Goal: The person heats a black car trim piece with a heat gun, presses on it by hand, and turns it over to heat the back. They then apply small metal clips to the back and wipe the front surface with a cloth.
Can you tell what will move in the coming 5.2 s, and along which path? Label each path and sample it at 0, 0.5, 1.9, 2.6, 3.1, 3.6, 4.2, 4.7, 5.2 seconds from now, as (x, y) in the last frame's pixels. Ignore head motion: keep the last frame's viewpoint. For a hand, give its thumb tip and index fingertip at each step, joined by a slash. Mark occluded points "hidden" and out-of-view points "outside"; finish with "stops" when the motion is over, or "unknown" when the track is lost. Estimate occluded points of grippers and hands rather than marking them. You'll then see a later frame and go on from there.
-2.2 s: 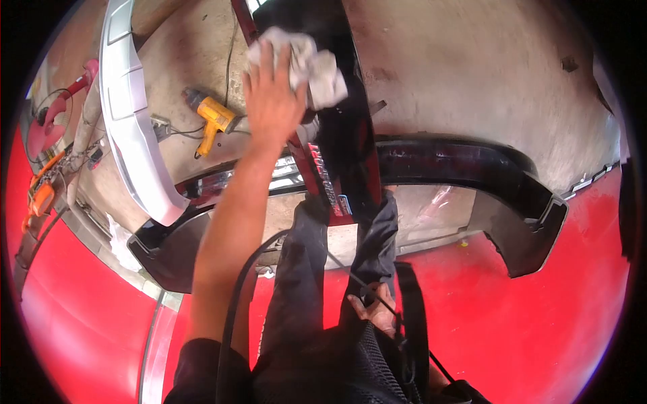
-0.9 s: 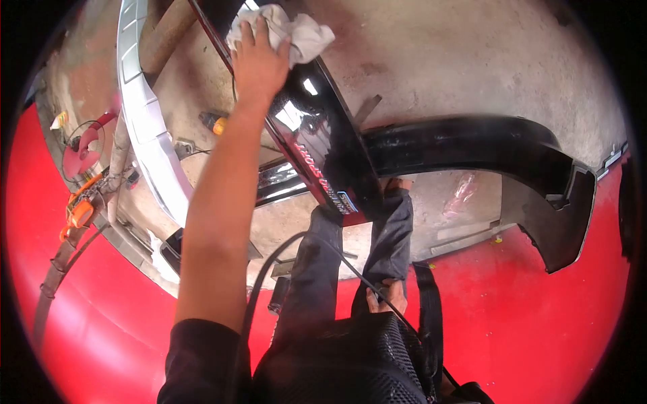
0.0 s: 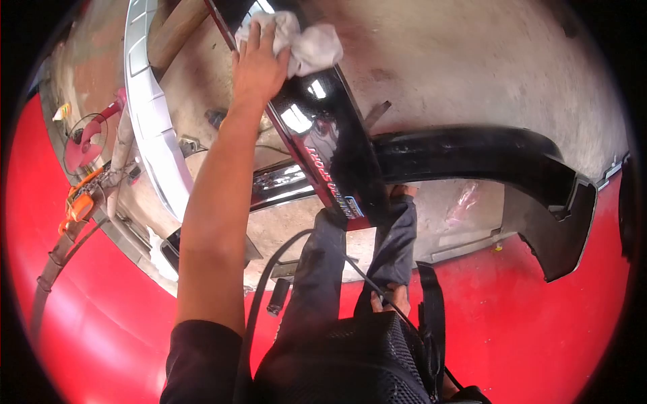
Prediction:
light grey wiping cloth: (293, 44) (359, 170) (326, 136) (343, 211) (313, 129) (292, 67) (305, 86) (353, 163) (294, 72)
small dark block: (386, 299) (381, 294) (371, 290) (397, 290) (414, 286) (419, 288) stops
left hand: (289, 47)/(270, 20) (359, 200)/(363, 165) (328, 150)/(332, 134) (345, 200)/(349, 173) (332, 169)/(315, 134) (317, 107)/(303, 73) (321, 112)/(301, 80) (364, 207)/(356, 176) (309, 99)/(285, 67)
right hand: (373, 295)/(389, 288) (370, 293)/(387, 284) (356, 293)/(374, 282) (384, 290)/(404, 277) (399, 285)/(418, 272) (404, 286)/(423, 274) (407, 288)/(427, 275) (405, 288)/(424, 277) (417, 284)/(424, 273)

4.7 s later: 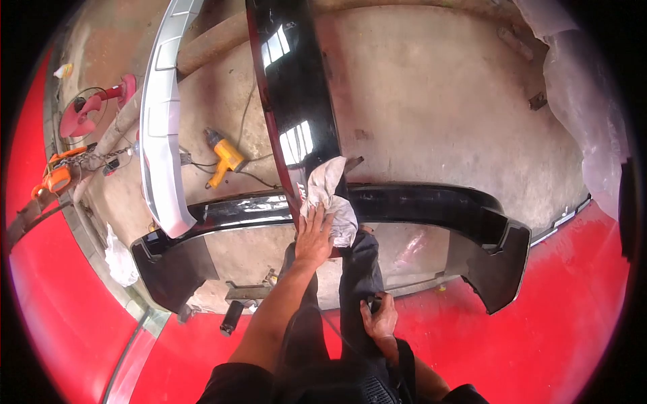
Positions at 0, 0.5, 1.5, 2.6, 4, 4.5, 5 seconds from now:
light grey wiping cloth: (330, 202) (305, 123) (307, 39) (293, 98) (304, 130) (332, 210) (314, 123)
small dark block: (374, 304) (372, 305) hidden hidden (354, 310) (351, 305) (395, 275)
left hand: (333, 238)/(331, 213) (311, 146)/(299, 117) (324, 41)/(314, 24) (299, 113)/(287, 88) (309, 154)/(305, 130) (328, 239)/(328, 221) (312, 141)/(314, 117)
right hand: (363, 303)/(378, 296) (371, 304)/(377, 296) (372, 300)/(388, 291) (351, 300)/(364, 295) (346, 307)/(355, 301) (339, 302)/(354, 295) (386, 269)/(398, 268)

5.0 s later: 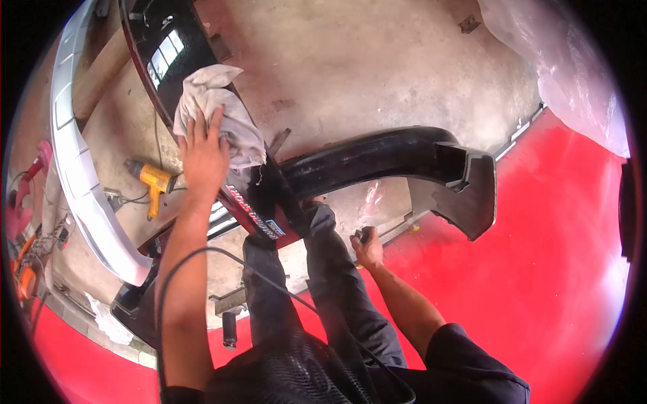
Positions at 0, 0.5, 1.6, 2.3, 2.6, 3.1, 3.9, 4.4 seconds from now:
light grey wiping cloth: (219, 116) (244, 158) (255, 173) (257, 184) (219, 136) (253, 178) (246, 171) (233, 149)
small dark block: (363, 235) (378, 243) (366, 207) stops
left hand: (224, 137)/(217, 110) (250, 186)/(246, 157) (267, 205)/(265, 181) (278, 219)/(265, 193) (235, 158)/(215, 133) (267, 207)/(257, 185) (260, 198)/(250, 173) (254, 183)/(241, 160)
right hand: (351, 236)/(363, 230) (372, 243)/(382, 233) (336, 285)/(341, 274) (333, 280)/(337, 271) (330, 285)/(335, 275) stops

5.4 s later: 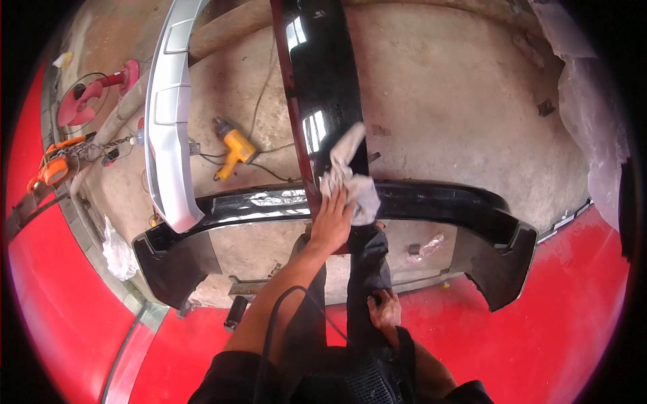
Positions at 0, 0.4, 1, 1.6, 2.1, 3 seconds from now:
light grey wiping cloth: (349, 182) (341, 154) (348, 196) (321, 100) (341, 169) (339, 129)
left hand: (348, 217)/(350, 199) (333, 177)/(338, 154) (344, 218)/(346, 209) (327, 119)/(322, 99) (335, 190)/(335, 171) (352, 170)/(347, 142)

